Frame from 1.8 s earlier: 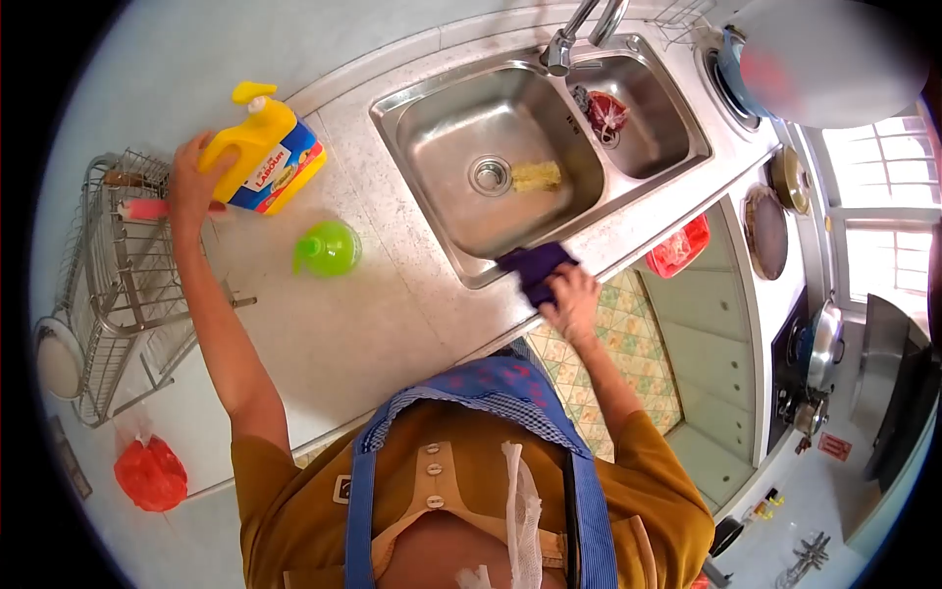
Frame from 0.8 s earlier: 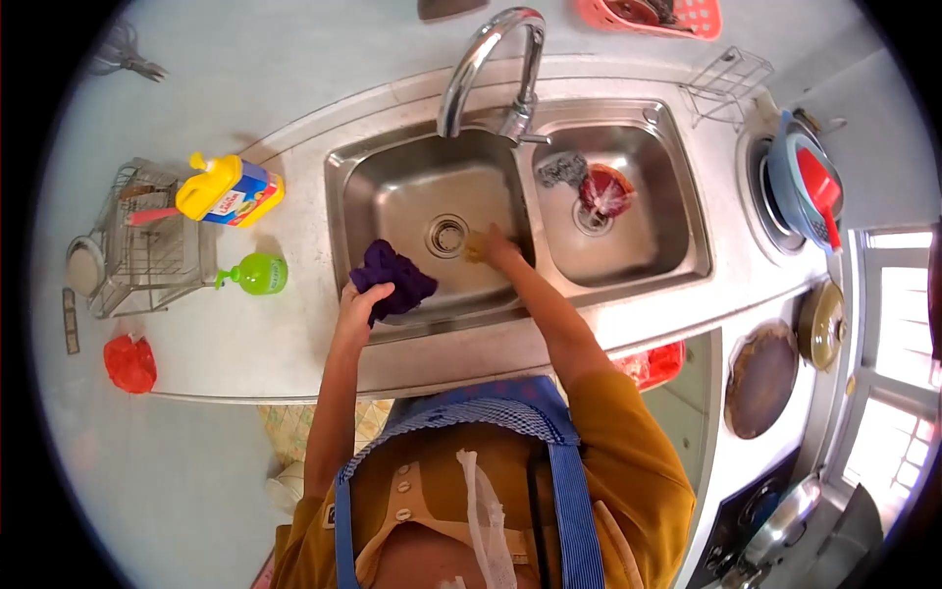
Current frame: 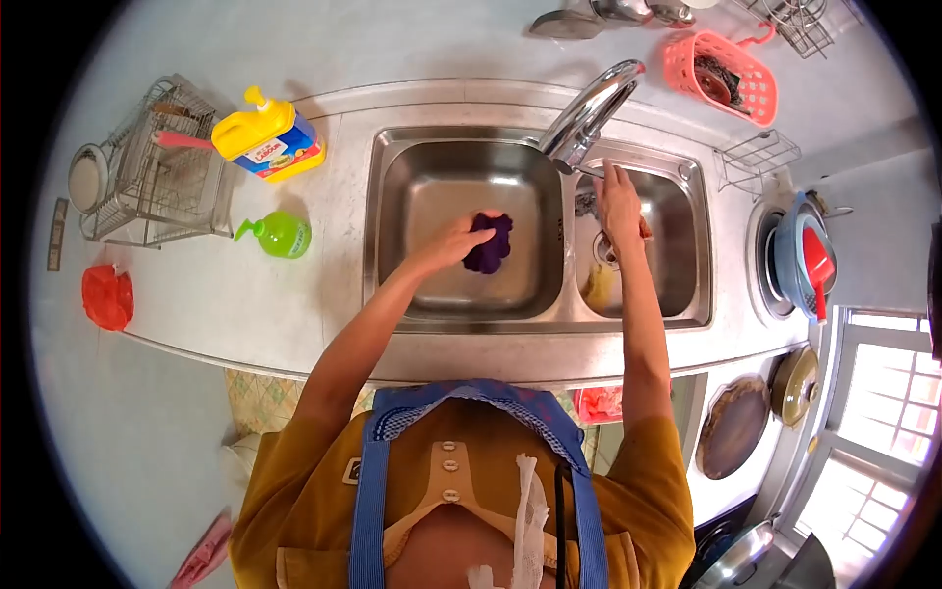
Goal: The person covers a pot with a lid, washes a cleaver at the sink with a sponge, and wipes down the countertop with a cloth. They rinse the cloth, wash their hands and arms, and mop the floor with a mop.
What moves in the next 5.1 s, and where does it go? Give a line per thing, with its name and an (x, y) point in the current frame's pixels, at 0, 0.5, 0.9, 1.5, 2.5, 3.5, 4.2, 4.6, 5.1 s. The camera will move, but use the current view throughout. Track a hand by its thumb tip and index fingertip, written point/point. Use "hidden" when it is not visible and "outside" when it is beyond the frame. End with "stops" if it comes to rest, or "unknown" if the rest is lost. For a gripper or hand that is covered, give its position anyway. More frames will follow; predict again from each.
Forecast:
purple cloth: (489, 243) (511, 223) (484, 224) (482, 206) (504, 200) (440, 229) (452, 236) (471, 220) (487, 218)
left hand: (492, 233)/(500, 218) (528, 206)/(525, 192) (467, 199)/(475, 185) (479, 159)/(484, 158) (459, 199)/(476, 207) (467, 213)/(478, 218) (446, 210)/(471, 219) (461, 194)/(471, 197) (455, 201)/(475, 202)
right hand: (597, 181)/(605, 168) (539, 192)/(538, 164) (529, 205)/(521, 191) (527, 204)/(523, 187) (502, 173)/(496, 170) (436, 242)/(440, 228) (427, 260)/(436, 256) (481, 202)/(483, 186) (513, 171)/(515, 176)

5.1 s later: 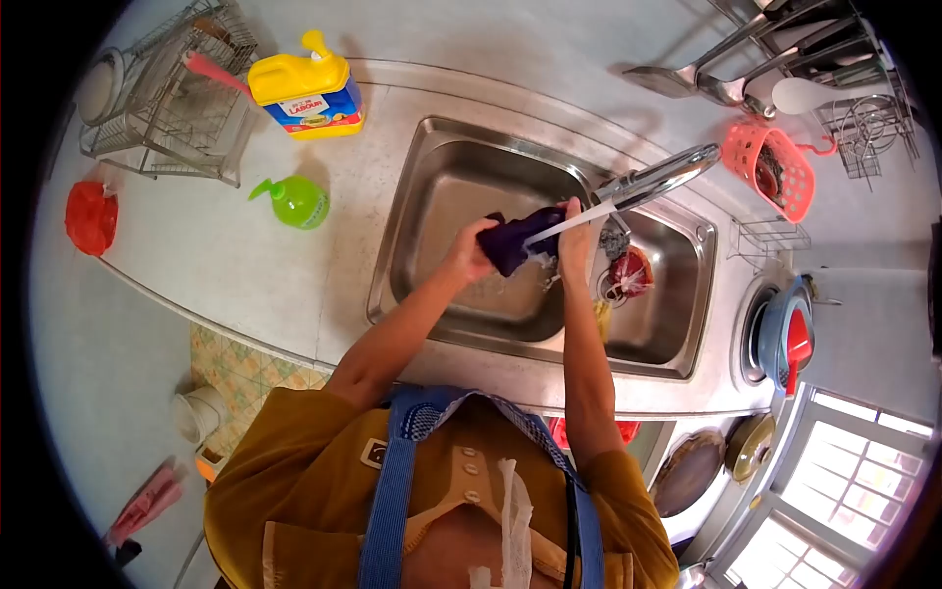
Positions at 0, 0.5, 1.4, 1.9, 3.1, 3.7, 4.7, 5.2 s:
purple cloth: (521, 240) (524, 254) (524, 264) (527, 229) (529, 273) (503, 252) (551, 264) (541, 241)
left hand: (495, 215)/(514, 221) (501, 235)/(516, 242) (491, 237)/(516, 245) (523, 206)/(533, 211) (521, 286)/(515, 274) (489, 220)/(514, 252) (564, 245)/(572, 250) (520, 253)/(524, 224)
right hand: (560, 201)/(557, 205) (554, 204)/(568, 203) (584, 242)/(573, 226) (535, 192)/(537, 199) (484, 282)/(500, 250) (511, 221)/(513, 214) (547, 256)/(578, 235) (568, 256)/(574, 242)

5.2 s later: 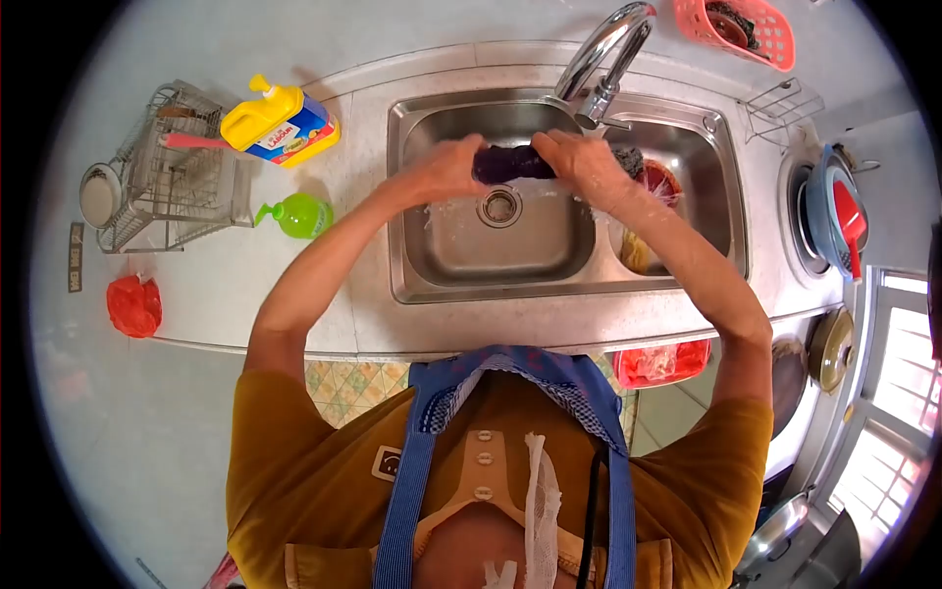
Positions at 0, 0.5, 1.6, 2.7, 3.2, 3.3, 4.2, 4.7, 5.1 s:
purple cloth: (511, 163) (485, 163) (533, 188) (461, 188) (485, 178) (480, 181) (515, 222) stops
left hand: (493, 182)/(490, 154) (507, 138)/(504, 122) (480, 159)/(507, 178) (484, 158)/(474, 140) (495, 192)/(482, 187) (496, 193)/(484, 193) (528, 269)/(522, 249) (511, 224)/(519, 208) (520, 206)/(523, 192)
right hand: (544, 170)/(544, 153) (450, 192)/(466, 201) (504, 155)/(520, 124) (412, 216)/(428, 210) (455, 155)/(458, 173) (475, 146)/(463, 162) (566, 209)/(561, 199) (521, 254)/(530, 243) (505, 259)/(524, 259)

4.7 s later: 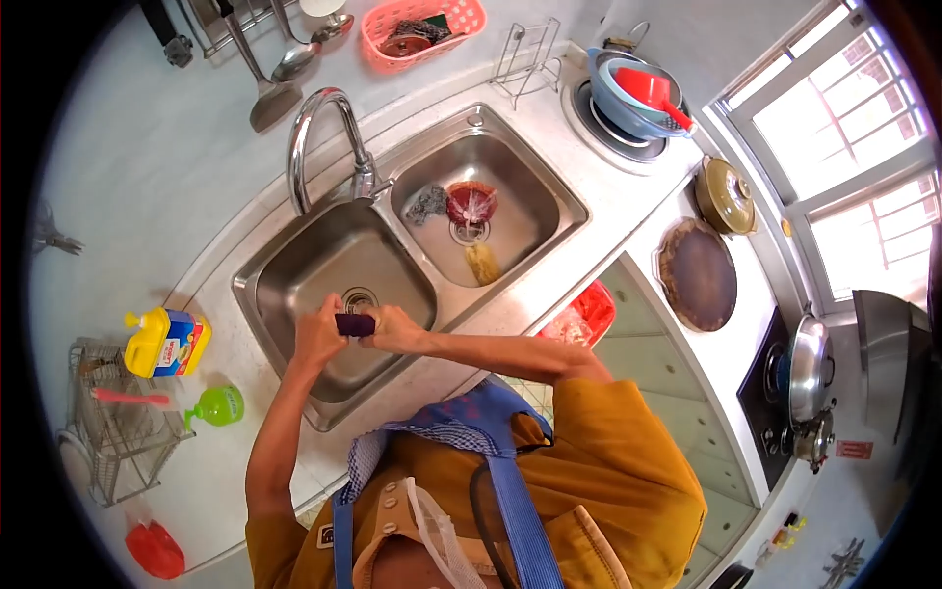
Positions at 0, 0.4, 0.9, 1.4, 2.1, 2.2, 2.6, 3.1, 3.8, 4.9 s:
purple cloth: (355, 324) (344, 322) (349, 325) (279, 447) (284, 459) stops
yellow detergent jug: (166, 343) (166, 343) (166, 343) (166, 343) (166, 343) (166, 343) (164, 342) (174, 308) stops
green pump soap bottle: (219, 405) (219, 405) (219, 405) (219, 405) (212, 396) (208, 377) (209, 363) stops
chrome faucet lever: (383, 187) (383, 187) (383, 187) (380, 185) hidden hidden hidden hidden (369, 219) (369, 219)
left hand: (343, 322)/(338, 307) (334, 307)/(326, 296) (331, 312)/(323, 290) (282, 473)/(266, 461) (221, 388)/(194, 403) (216, 376)/(189, 384) (136, 372)/(122, 353) (139, 303)/(128, 283) (327, 234)/(340, 230) (362, 303)/(355, 287)
right hand: (362, 340)/(363, 327) (342, 353)/(356, 344) (342, 362)/(355, 359) (372, 181)/(386, 175) (330, 244)/(327, 247) (320, 240)/(319, 247) (306, 257)/(308, 259) (292, 238)/(295, 243) (295, 212)/(292, 212) (328, 224)/(323, 216)

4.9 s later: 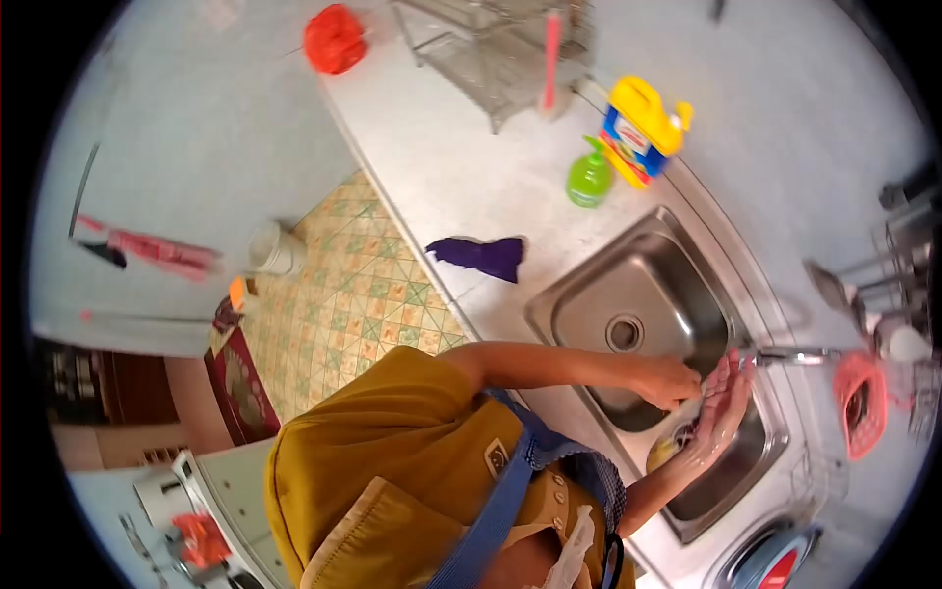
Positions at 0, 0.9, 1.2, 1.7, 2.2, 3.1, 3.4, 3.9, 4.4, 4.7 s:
purple cloth: (480, 256) (495, 263) (472, 253) (531, 333) (466, 507) outside outside outside outside outside
left hand: (675, 403)/(687, 393) (476, 249)/(487, 243) (448, 216)/(466, 215) (536, 272)/(570, 332) (583, 544)/(583, 560) outside outside outside outside outside
right hand: (747, 378)/(747, 360) (489, 274)/(514, 259) (458, 261)/(475, 252) (511, 310)/(540, 309) (410, 495)/(414, 506) outside outside outside outside outside

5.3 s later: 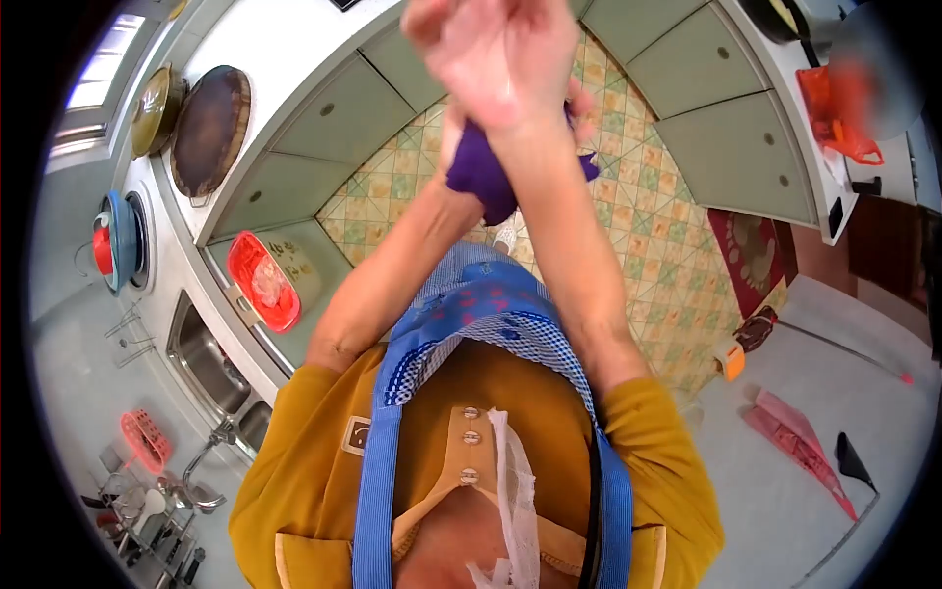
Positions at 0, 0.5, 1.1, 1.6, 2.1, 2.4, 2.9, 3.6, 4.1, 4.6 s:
purple cloth: (486, 169) (257, 46) (278, 43) (278, 43) hidden hidden hidden hidden hidden hidden
string mop with red-tipped metal handle: (832, 340) (832, 340) (832, 340) (832, 340) (832, 340) (832, 340) (832, 340) (844, 338) (859, 335) (781, 314)
left hand: (467, 59)/(549, 62) (245, 13)/(258, 14) (516, 127)/(516, 114) (645, 219)/(643, 207) (681, 210)/(678, 210) (744, 213)/(740, 212) (768, 290)/(766, 292) (790, 341)/(782, 338) (851, 362)/(860, 345) (766, 350)/(769, 344)
right hand: outside (558, 295)/(564, 293) (533, 346)/(533, 345) (652, 358)/(648, 355) (778, 314)/(773, 311) (793, 336)/(787, 333) (853, 363)/(852, 359) (885, 343)/(881, 343) (886, 364)/(882, 362) (854, 440)/(856, 427)

